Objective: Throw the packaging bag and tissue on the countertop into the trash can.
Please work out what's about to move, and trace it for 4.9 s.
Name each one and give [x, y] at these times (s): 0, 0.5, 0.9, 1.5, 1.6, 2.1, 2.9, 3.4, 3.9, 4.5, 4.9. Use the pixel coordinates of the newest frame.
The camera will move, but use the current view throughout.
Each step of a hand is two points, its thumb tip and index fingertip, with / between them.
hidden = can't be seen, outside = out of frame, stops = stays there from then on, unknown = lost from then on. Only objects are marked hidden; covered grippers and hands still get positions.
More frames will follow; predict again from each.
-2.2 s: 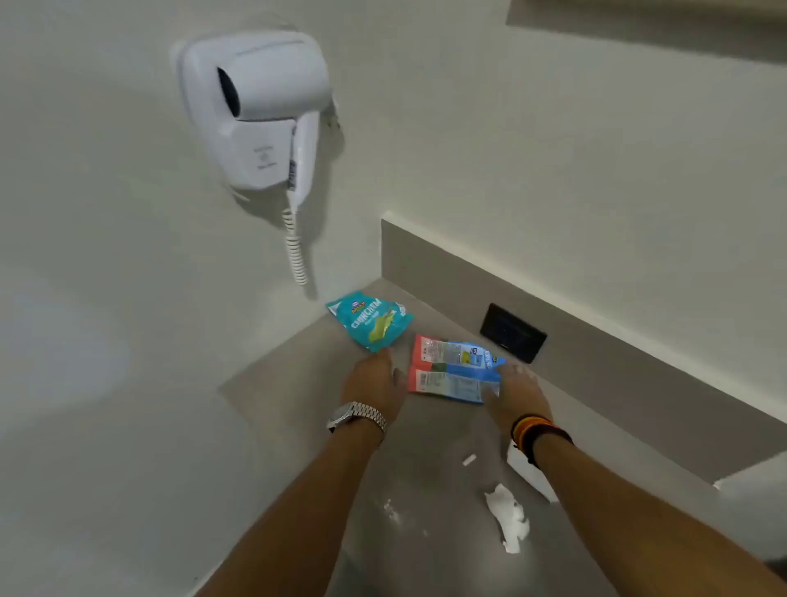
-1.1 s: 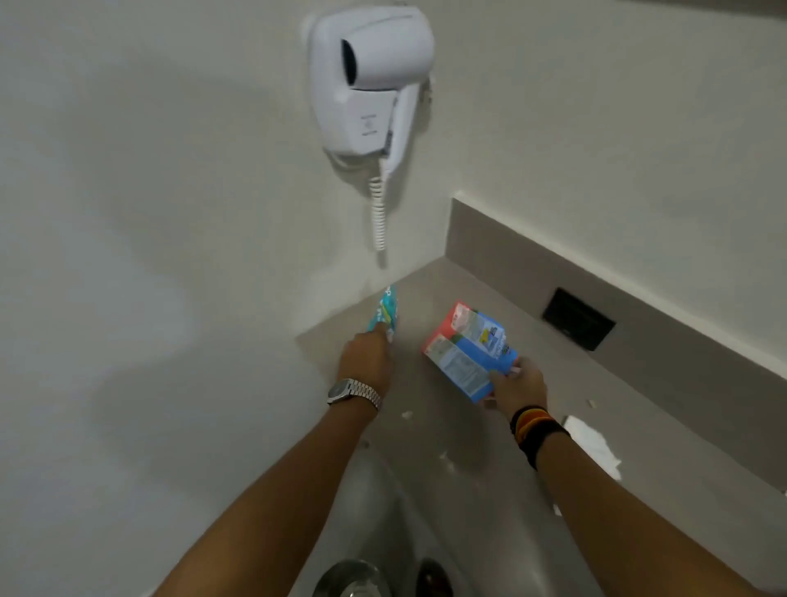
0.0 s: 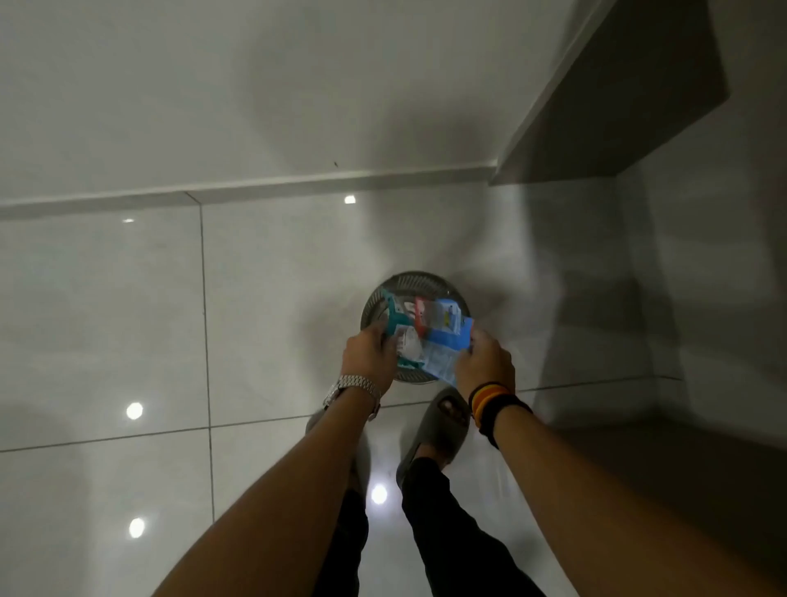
teal snack bag: [398, 330] [416, 330] stops
crumpled white tissue: outside outside outside outside outside outside [377, 352] [396, 350] hidden hidden hidden
folded white tissue: outside outside outside outside outside outside [449, 352] [416, 330] stops
left hand: [394, 336]/[396, 333] [401, 304]/[381, 231] unknown
right hand: [470, 351]/[464, 341] [465, 320]/[503, 238] unknown

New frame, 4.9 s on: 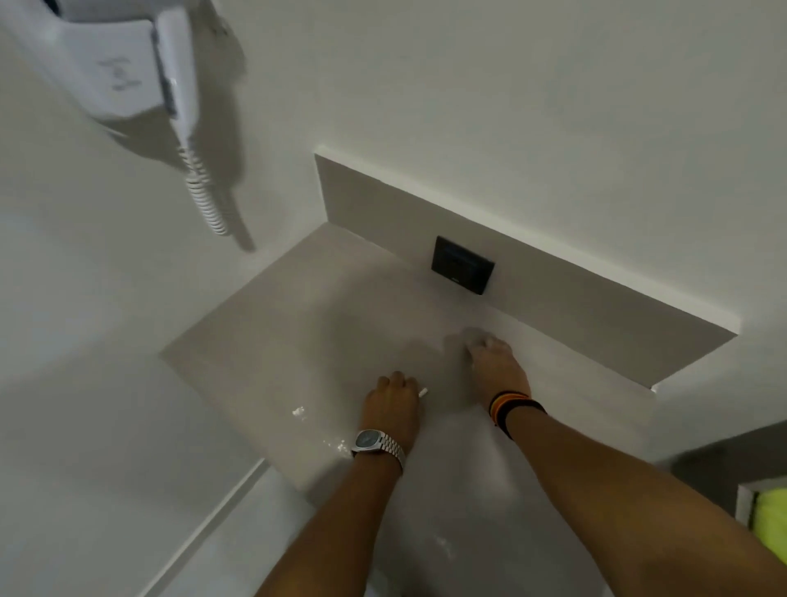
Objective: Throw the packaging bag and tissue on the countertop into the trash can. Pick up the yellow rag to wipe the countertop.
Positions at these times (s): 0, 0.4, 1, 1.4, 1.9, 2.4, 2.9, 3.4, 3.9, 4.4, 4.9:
yellow rag: [772, 519] [772, 519] [772, 519] [772, 519] [772, 519] [772, 519] [772, 519] [772, 519] [730, 514] [613, 479] [558, 452]
left hand: [412, 401]/[408, 397] [416, 417]/[410, 407] [214, 590]/[223, 575] outside outside outside outside/[257, 548] outside/[697, 547] outside/[768, 569] [713, 585]/[682, 585] outside/[431, 538]
right hand: [485, 361]/[475, 345] [479, 375]/[475, 360] [276, 550]/[262, 554] outside [308, 590]/[307, 586] outside/[196, 574] outside/[395, 518] outside outside [707, 541]/[708, 543] [521, 544]/[526, 470]

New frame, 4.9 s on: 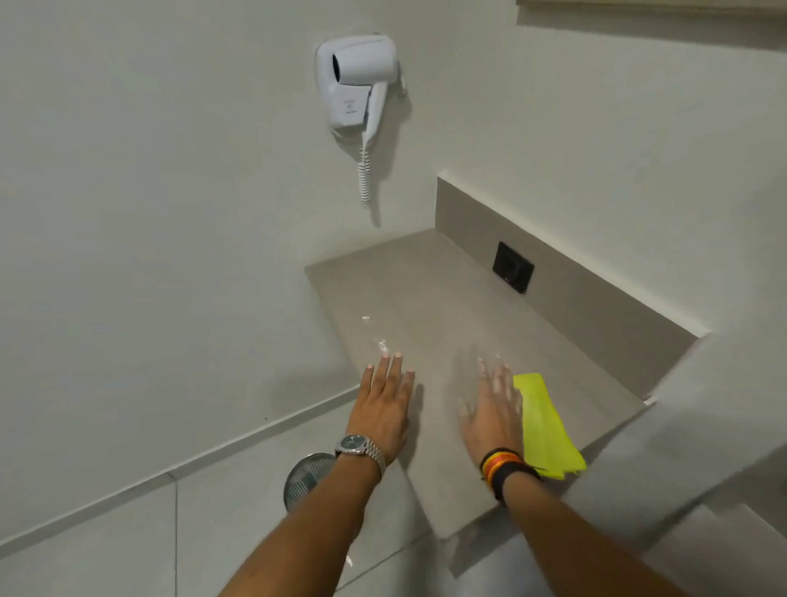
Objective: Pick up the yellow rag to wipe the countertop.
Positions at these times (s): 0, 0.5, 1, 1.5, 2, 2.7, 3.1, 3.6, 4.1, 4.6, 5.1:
yellow rag: [545, 426] [545, 426] [545, 426] [545, 426] [545, 426] [526, 423] [485, 456] [415, 413] [381, 335] [321, 352] [362, 331]
round metal trash can: [310, 482] [310, 482] [310, 482] [315, 487] [264, 471] [354, 544] [363, 542] [342, 464] [333, 379] [298, 366] [314, 378]
left hand: [400, 411]/[408, 363] [280, 443]/[278, 399] [291, 495]/[273, 478] [280, 495]/[282, 509] [210, 481]/[216, 498] [297, 548]/[305, 579] [307, 541]/[317, 578] [300, 466]/[310, 493] [297, 376]/[308, 394] [266, 372]/[279, 387] [276, 382]/[288, 402]
right hand: [463, 404]/[484, 362] [292, 408]/[307, 369] [329, 489]/[349, 464] [342, 495]/[341, 493] [299, 478]/[301, 479] [481, 420]/[506, 390] [441, 449]/[467, 419] [393, 389]/[411, 367] [351, 306]/[356, 294] [312, 312]/[306, 295] [331, 312]/[342, 295]

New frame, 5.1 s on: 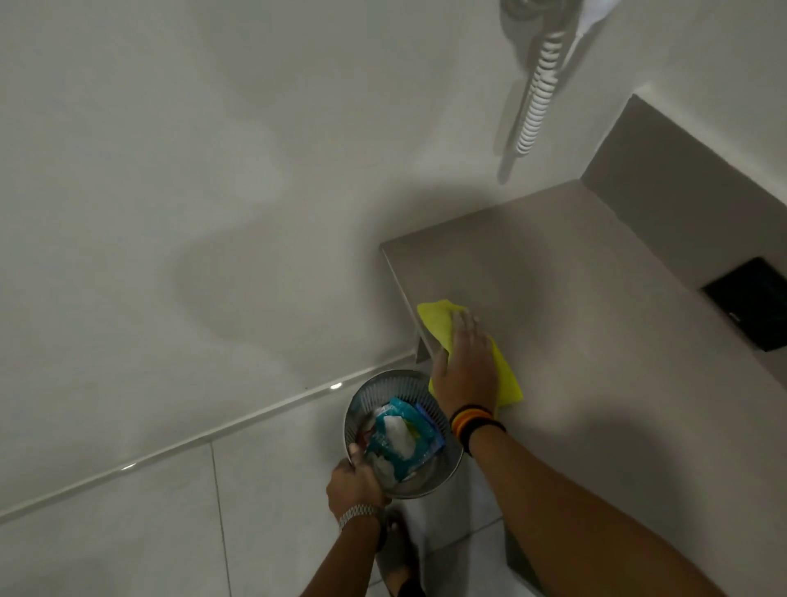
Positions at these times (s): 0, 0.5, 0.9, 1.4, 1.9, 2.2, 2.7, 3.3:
yellow rag: [465, 352] [403, 496] outside [430, 592] [388, 587] outside outside outside
round metal trash can: [402, 433] [401, 481] [391, 591] [385, 559] [371, 563] stops
left hand: [351, 445]/[368, 470] [349, 508]/[360, 525] outside [354, 588]/outside [335, 561]/[325, 566] [332, 588]/[340, 592] outside/[425, 568] outside
right hand: [440, 352]/[456, 318] [413, 490]/[409, 448] outside/[445, 586] [428, 571]/[425, 578] [382, 557]/[379, 555] [365, 594]/outside outside outside

